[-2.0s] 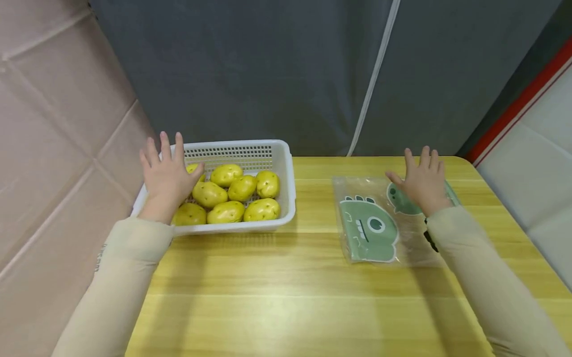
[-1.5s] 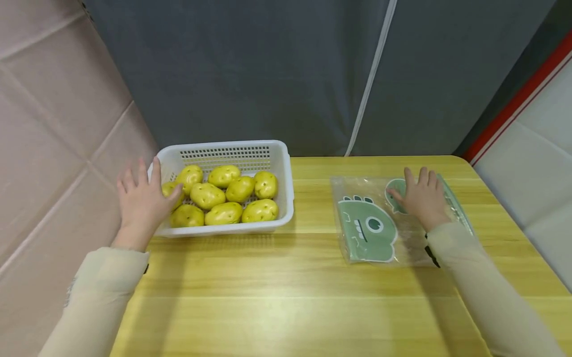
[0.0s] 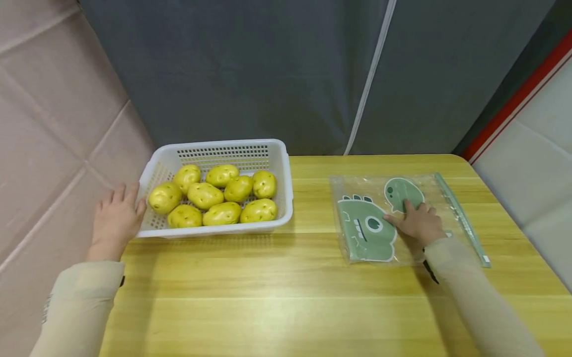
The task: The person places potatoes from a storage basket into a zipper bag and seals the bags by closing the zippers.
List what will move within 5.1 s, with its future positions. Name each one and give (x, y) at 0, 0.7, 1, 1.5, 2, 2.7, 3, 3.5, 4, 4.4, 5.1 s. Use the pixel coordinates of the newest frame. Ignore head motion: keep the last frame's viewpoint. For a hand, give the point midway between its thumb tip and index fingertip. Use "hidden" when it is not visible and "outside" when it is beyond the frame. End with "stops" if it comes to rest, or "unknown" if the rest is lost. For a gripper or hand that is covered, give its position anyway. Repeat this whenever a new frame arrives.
clear zipper bag with green dinosaur print: (404, 217) (404, 218) (404, 217) (403, 216) (402, 218) (399, 223) (397, 229) stops
right hand: (398, 209) (397, 209) (396, 209) (396, 208) (394, 209) (391, 213) (390, 218) (394, 208) (394, 212) (392, 214) (395, 209)

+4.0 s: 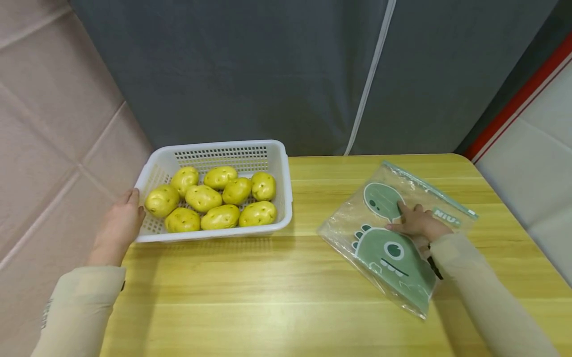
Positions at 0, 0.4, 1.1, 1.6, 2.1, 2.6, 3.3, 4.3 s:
right hand: (396, 214) (394, 216) (396, 211) (393, 212) (388, 214) (393, 210) (390, 209) (385, 209)

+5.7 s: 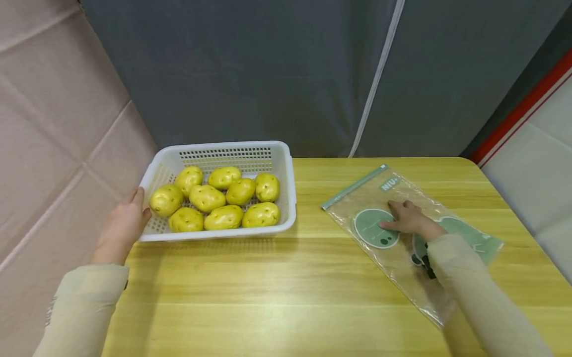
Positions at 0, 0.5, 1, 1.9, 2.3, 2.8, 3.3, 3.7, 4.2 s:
clear zipper bag with green dinosaur print: (411, 236) (411, 233) (412, 226) (411, 219) (412, 219) (412, 219) (410, 215) stops
right hand: (386, 214) (384, 216) (384, 213) (383, 215) (382, 213) (383, 217) (380, 216) (363, 208) (335, 218)

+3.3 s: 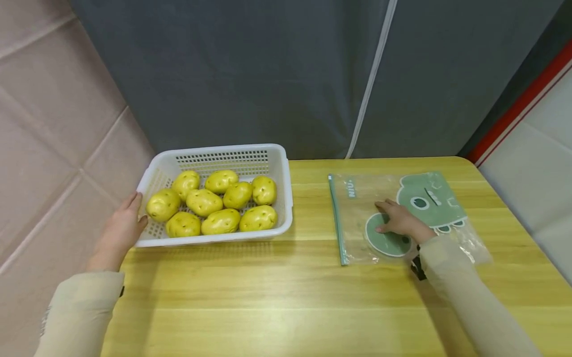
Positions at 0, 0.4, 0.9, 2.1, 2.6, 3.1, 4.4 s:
clear zipper bag with green dinosaur print: (407, 216) (405, 217) (405, 217) (410, 212) (409, 204) (404, 192) (397, 184)
left hand: (138, 205) (138, 205) (138, 205) (138, 205) (138, 205) (138, 205) (144, 186)
right hand: (377, 217) (360, 209) (333, 220) (355, 202) (374, 194) (377, 183) (384, 175)

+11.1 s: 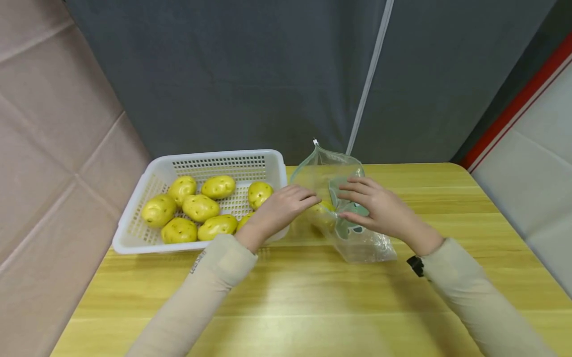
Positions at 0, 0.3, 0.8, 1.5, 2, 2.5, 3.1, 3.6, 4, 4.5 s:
clear zipper bag with green dinosaur print: (341, 205) (341, 205) (348, 201) (359, 179) (359, 168) (352, 176) (346, 183) (340, 187) (344, 186) (345, 185)
small yellow potato: (322, 211) (321, 213) (332, 216) (344, 205) (340, 206) (336, 210) stops
left hand: (312, 201) (309, 201) (300, 202) (309, 181) (306, 157) (304, 164) (297, 166) (272, 162) (269, 180) (266, 194)
right hand: (340, 207) (345, 208) (360, 195) (385, 162) (387, 143) (383, 149) (370, 165) (363, 170) (368, 173) (370, 173)

